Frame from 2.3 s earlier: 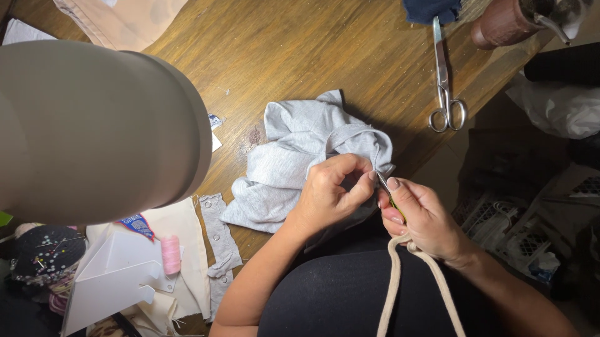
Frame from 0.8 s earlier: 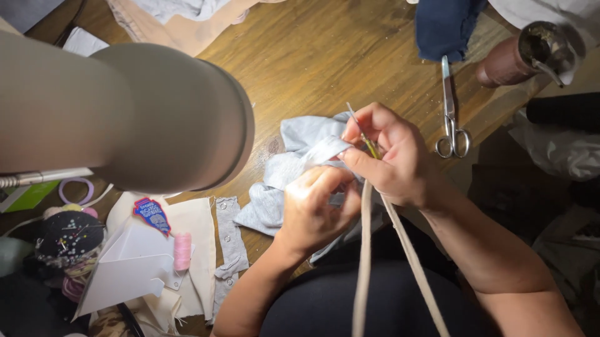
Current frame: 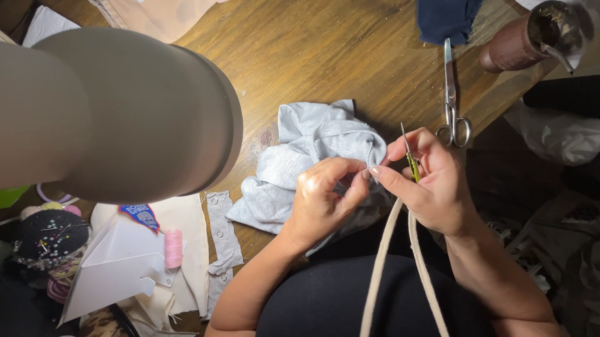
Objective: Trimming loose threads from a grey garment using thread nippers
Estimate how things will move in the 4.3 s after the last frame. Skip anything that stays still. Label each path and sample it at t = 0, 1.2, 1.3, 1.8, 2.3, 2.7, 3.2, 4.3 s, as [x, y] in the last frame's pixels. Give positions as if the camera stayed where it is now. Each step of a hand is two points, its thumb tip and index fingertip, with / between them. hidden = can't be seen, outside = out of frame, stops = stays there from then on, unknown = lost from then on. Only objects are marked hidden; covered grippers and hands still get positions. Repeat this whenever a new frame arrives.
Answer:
yellow-green thread nippers: [412, 165] [403, 204] [403, 204] [404, 203] [399, 195] [401, 199] [407, 203] [398, 179]
left hand: [365, 173]/[363, 176] [379, 173]/[377, 177] [380, 173]/[379, 176] [383, 175]/[381, 176] [384, 175]/[383, 177] [385, 175]/[385, 173] [388, 178]/[387, 178] [341, 207]/[321, 200]
right hand: [377, 170]/[395, 156] [408, 185]/[385, 206] [410, 186]/[387, 207] [411, 185]/[387, 206] [404, 182]/[392, 210] [405, 181]/[396, 210] [407, 184]/[392, 209] [351, 171]/[363, 155]

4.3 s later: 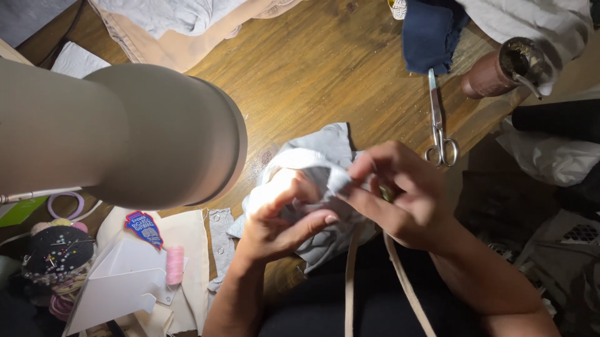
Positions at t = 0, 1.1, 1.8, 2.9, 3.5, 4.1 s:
grey garment: [314, 178] [300, 176] [303, 176] [304, 178] [299, 178] [299, 181]
yellow-green thread nippers: [386, 192] [383, 175] [395, 172] [382, 214] [387, 208] [391, 209]
left hand: [335, 219]/[317, 212] [342, 198]/[339, 193] [345, 191]/[344, 193] [349, 185]/[350, 185] [354, 182]/[355, 181] [355, 185]/[358, 184]
right hand: [344, 185]/[354, 171] [349, 175]/[368, 168] [359, 178]/[378, 165] [386, 192]/[365, 216] [386, 187]/[372, 212] [388, 189]/[378, 215]

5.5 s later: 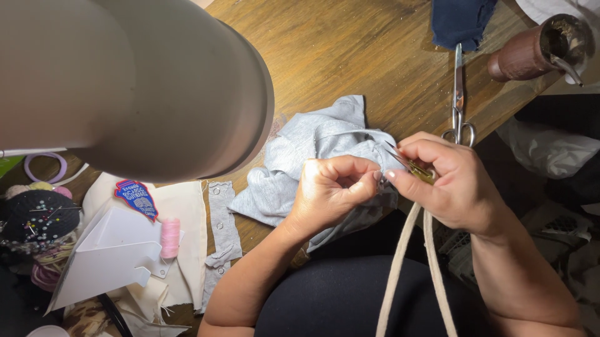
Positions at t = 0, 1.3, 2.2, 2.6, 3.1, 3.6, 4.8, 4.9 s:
yellow-green thread nippers: [415, 168] [408, 165] [407, 192] [408, 191] [404, 191] [406, 192] [421, 169] [420, 166]
left hand: [376, 174]/[378, 178] [375, 165]/[376, 167] [373, 167]/[377, 168] [377, 166]/[379, 166] [381, 163]/[380, 164] [384, 161]/[382, 165] [382, 170]/[382, 173] [380, 170]/[380, 173]
right hand: [389, 173]/[397, 164] [384, 156]/[393, 162] [410, 176]/[382, 201] [407, 173]/[389, 198] [401, 173]/[389, 199] [399, 170]/[395, 202] [393, 170]/[401, 163] [394, 168]/[401, 170]

